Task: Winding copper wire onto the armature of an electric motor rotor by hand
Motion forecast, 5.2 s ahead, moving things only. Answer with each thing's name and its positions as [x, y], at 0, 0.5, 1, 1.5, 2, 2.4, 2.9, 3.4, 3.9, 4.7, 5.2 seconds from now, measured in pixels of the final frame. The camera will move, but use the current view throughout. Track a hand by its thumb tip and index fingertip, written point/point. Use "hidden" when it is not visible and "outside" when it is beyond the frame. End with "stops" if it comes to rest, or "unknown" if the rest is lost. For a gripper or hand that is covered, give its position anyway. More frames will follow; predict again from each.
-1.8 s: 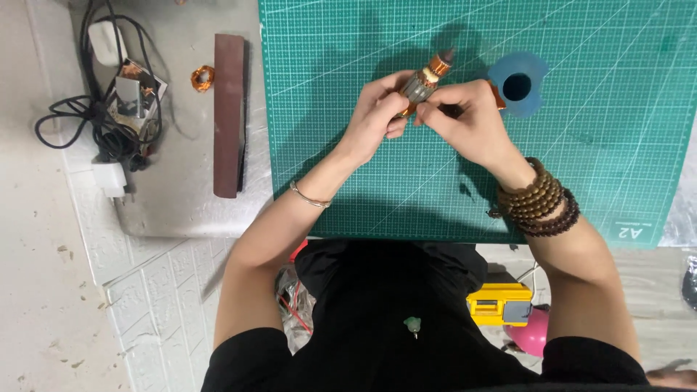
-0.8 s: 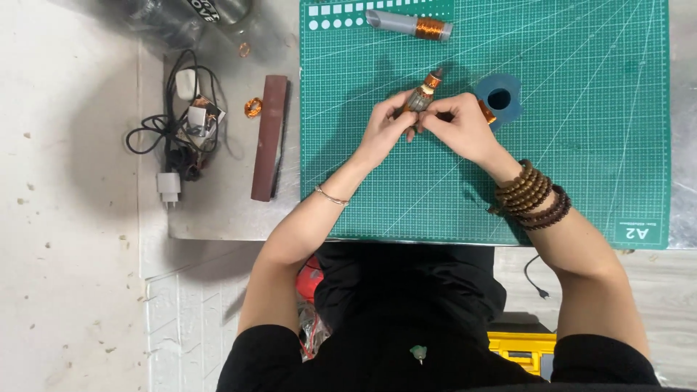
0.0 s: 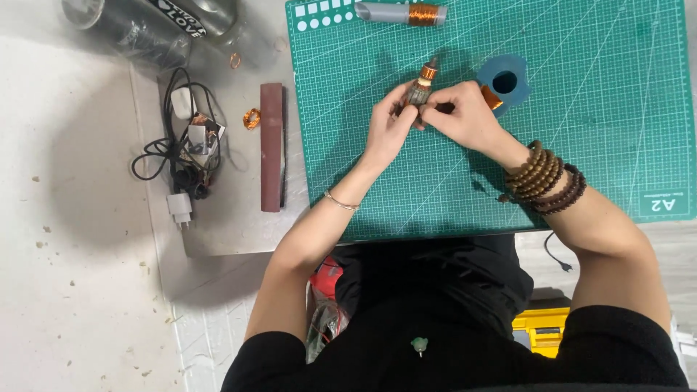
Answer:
motor rotor with copper windings: [419, 94] [416, 90] [417, 95] [415, 96] [416, 94] [416, 95] [414, 96] [418, 91] [411, 88] stops
left hand: [416, 108]/[423, 81] [411, 105]/[424, 82] [407, 105]/[426, 82] [412, 108]/[430, 87] [414, 109]/[428, 85] [406, 104]/[427, 83] [418, 105]/[430, 88] [422, 102]/[424, 73] [419, 98]/[421, 75] [415, 90]/[419, 73] [414, 91]/[420, 75]
right hand: [421, 108]/[424, 127] [419, 109]/[415, 124] [422, 106]/[421, 124] [420, 109]/[422, 128] [422, 108]/[423, 126] [423, 108]/[422, 125] [421, 111]/[422, 128] [422, 105]/[425, 124] [420, 106]/[422, 122] [432, 380]/[409, 381] [413, 266]/[398, 266]

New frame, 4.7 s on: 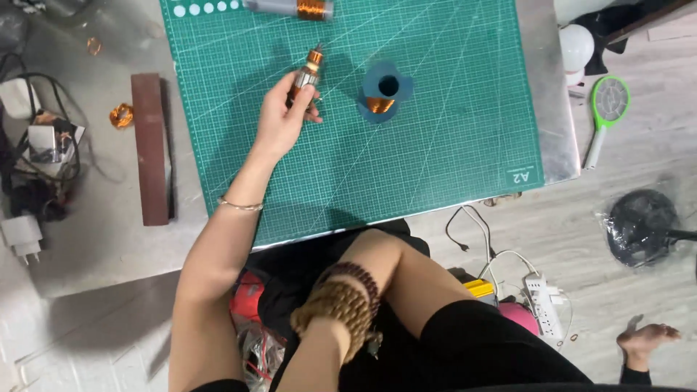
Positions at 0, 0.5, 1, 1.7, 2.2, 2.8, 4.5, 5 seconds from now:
motor rotor with copper windings: [306, 81] [307, 83] [306, 81] [305, 78] [301, 73] [262, 63] [215, 93] [285, 88]
blue spool of copper wire: [384, 94] [384, 94] [384, 94] [384, 94] [402, 98] [444, 92] hidden [469, 81]
left hand: [313, 87]/[315, 70] [312, 87]/[316, 72] [313, 86]/[317, 73] [310, 88]/[317, 78] [306, 82]/[310, 65] [264, 64]/[277, 61] [200, 65]/[206, 64] [286, 84]/[297, 88]
right hand: [345, 372]/[322, 380] [325, 261]/[311, 264] [322, 285]/[306, 283] [330, 216]/[317, 212] [400, 87]/[414, 88] [446, 90]/[455, 89] unknown

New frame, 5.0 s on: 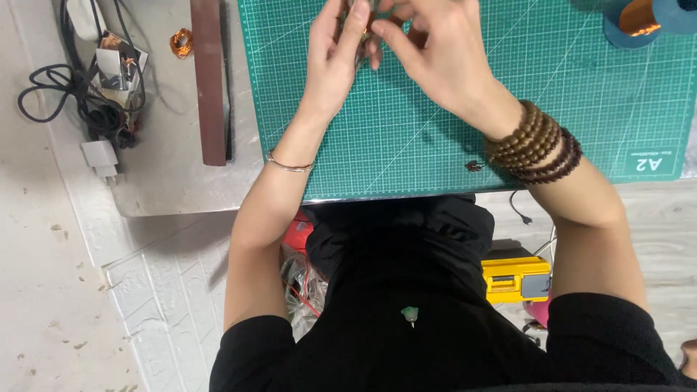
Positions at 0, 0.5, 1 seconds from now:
motor rotor with copper windings: [360, 13] [383, 10] [380, 13]
left hand: [364, 7]/[376, 13] [373, 10]/[386, 20] [370, 16]/[393, 10]
right hand: [376, 23]/[384, 12] [398, 12]/[403, 15] [392, 17]/[400, 26]

